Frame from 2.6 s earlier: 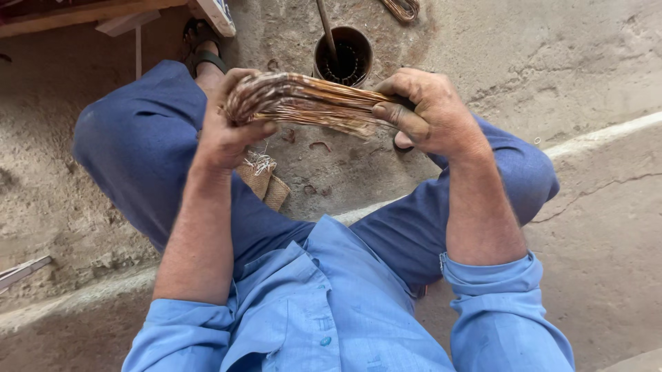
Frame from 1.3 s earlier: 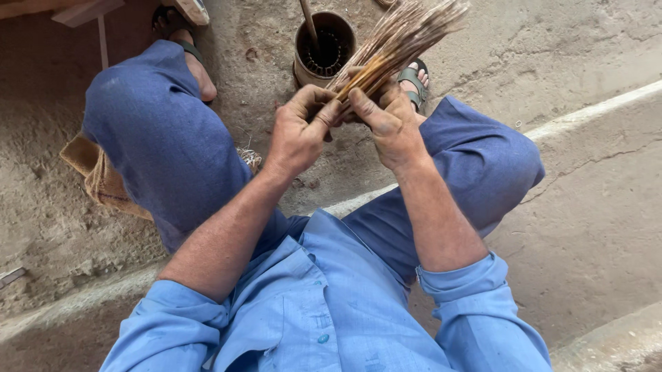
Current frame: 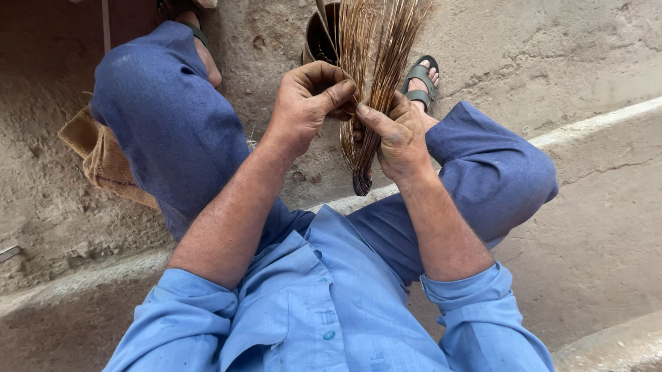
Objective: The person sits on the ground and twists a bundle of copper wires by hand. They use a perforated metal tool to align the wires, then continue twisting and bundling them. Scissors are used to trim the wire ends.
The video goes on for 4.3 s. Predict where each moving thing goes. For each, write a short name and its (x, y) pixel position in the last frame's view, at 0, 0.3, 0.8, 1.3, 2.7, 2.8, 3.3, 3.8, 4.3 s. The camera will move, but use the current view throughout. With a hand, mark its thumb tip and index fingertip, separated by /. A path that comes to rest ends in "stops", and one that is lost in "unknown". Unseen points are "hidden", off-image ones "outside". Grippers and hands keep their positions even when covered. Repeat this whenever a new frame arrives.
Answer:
single copper wire strand: hidden (351, 93) (356, 111) (338, 89) (344, 91) (340, 88) (337, 89) (355, 89) (353, 86)
left hand: (349, 81)/(348, 82) (340, 74)/(341, 70) (358, 93)/(359, 93) (304, 45)/(313, 52) (347, 71)/(342, 100) (339, 60)/(341, 88) (309, 27)/(308, 70) (358, 81)/(368, 65) (358, 78)/(367, 64)
right hand: (364, 106)/(362, 93) (364, 110)/(367, 103) (369, 111)/(372, 105) (369, 122)/(370, 116) (364, 111)/(368, 104) (365, 113)/(368, 108) (377, 117)/(373, 111) (374, 110)/(374, 100) (368, 105)/(362, 87)

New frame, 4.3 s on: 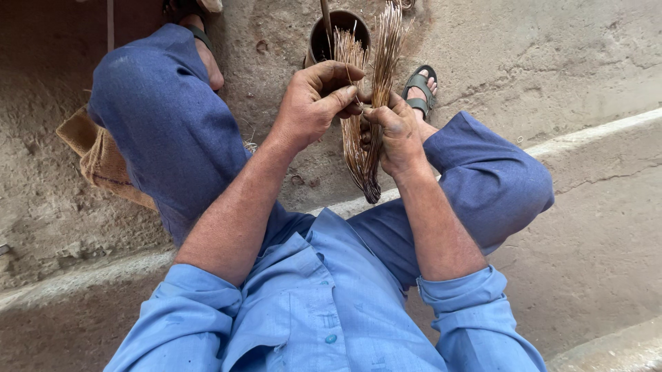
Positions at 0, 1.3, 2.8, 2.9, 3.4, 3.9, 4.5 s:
copper wire bundle: (369, 103) (365, 101) (331, 102) (331, 111) (321, 133) (296, 120) (310, 114)
single copper wire strand: (354, 89) hidden hidden (338, 66) (330, 96) hidden hidden
left hand: (359, 81)/(368, 67) (347, 67)/(342, 51) (355, 74)/(348, 48) (346, 76)/(337, 41) (337, 52)/(339, 52) (357, 104)/(357, 99) (369, 108)/(369, 106)
right hand: (369, 108)/(362, 90) (349, 106)/(355, 81) (326, 67)/(340, 17) (323, 70)/(329, 41) (308, 89)/(299, 97) (316, 97)/(298, 105) (357, 96)/(377, 62)

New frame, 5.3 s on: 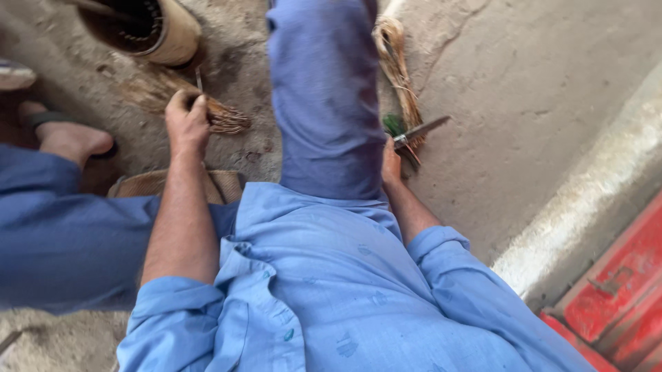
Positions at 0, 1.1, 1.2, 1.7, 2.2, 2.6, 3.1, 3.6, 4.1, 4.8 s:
single copper wire strand: (199, 81) (81, 60) (60, 66) (93, 77) (96, 138) (73, 76) (91, 73) (87, 54) (93, 38) (96, 59)
metal scissors: (405, 137) (345, 26) (285, 69) (228, 83) (161, 11) (226, 59) (233, 61) (226, 47) (215, 60) (222, 62)
left hand: (207, 73)/(209, 73) (77, 65)/(72, 53) (52, 69)/(42, 54) (97, 96)/(87, 76) (85, 143)/(111, 125) (81, 92)/(69, 86) (102, 79)/(96, 68) (107, 49)/(125, 43) (118, 60)/(76, 11) (144, 61)/(126, 74)
right hand: (369, 137)/(379, 131) (313, 64)/(296, 76) (252, 137)/(264, 127) (194, 169)/(219, 151) outside (194, 156)/(219, 131) (225, 140)/(248, 125) (184, 115)/(216, 117) (177, 135)/(219, 128) (189, 134)/(222, 132)

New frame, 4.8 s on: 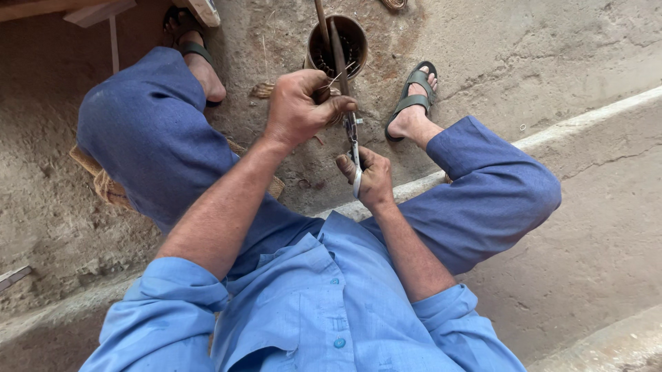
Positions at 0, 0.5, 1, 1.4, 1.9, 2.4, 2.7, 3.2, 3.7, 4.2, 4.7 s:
single copper wire strand: (337, 76) (328, 71) hidden hidden hidden hidden hidden hidden hidden hidden (379, 106)
metal scissors: (350, 116) (385, 124) (319, 172) stops
perforated metal wire gauge: hidden hidden hidden hidden hidden hidden hidden hidden hidden (267, 42) (355, 92)
left hand: (364, 99)/(341, 94) (355, 90)/(344, 86) (367, 118)/(373, 63) (366, 90)/(377, 69) (323, 43)/(328, 27) outside outside (173, 86)/(142, 57) (174, 111)/(151, 81) (233, 71)/(184, 27) (335, 116)/(343, 92)
right hand: (332, 150)/(342, 162) (360, 120)/(363, 137) (353, 90)/(353, 74) (363, 76)/(351, 71) (342, 88)/(335, 98) (358, 133)/(354, 135) (365, 145)/(362, 145) (358, 109)/(355, 111) (370, 106)/(365, 110) (375, 105)/(370, 109) (384, 102)/(376, 105)

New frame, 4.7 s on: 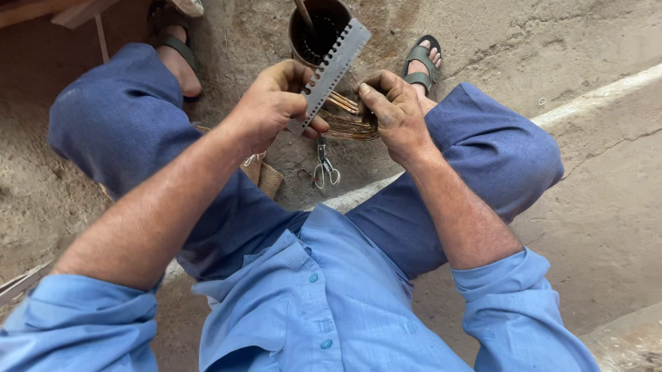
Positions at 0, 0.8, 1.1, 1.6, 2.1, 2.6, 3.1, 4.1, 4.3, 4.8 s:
single copper wire strand: (359, 91) (348, 79) (337, 77) (337, 67) (344, 67) (349, 64) (354, 56) (349, 64) stops
perforated metal wire gauge: (329, 77) (334, 79) (325, 74) (326, 62) (328, 63) (329, 65) (336, 57) (331, 66) stops
left hand: (309, 105)/(318, 78) (313, 99)/(330, 67) (311, 86)/(327, 70) (319, 64)/(327, 62) (322, 70)/(328, 63) (324, 72)/(332, 70) (328, 67)/(337, 64) (325, 68)/(336, 63) (324, 68)/(336, 65) (326, 67)/(339, 68)
right hand: (363, 86)/(356, 90) (352, 80)/(347, 84) (341, 78)/(337, 82) (342, 68)/(339, 77) (351, 67)/(346, 70) (355, 65)/(350, 72) (359, 58)/(354, 58) (355, 65)/(351, 67) stops

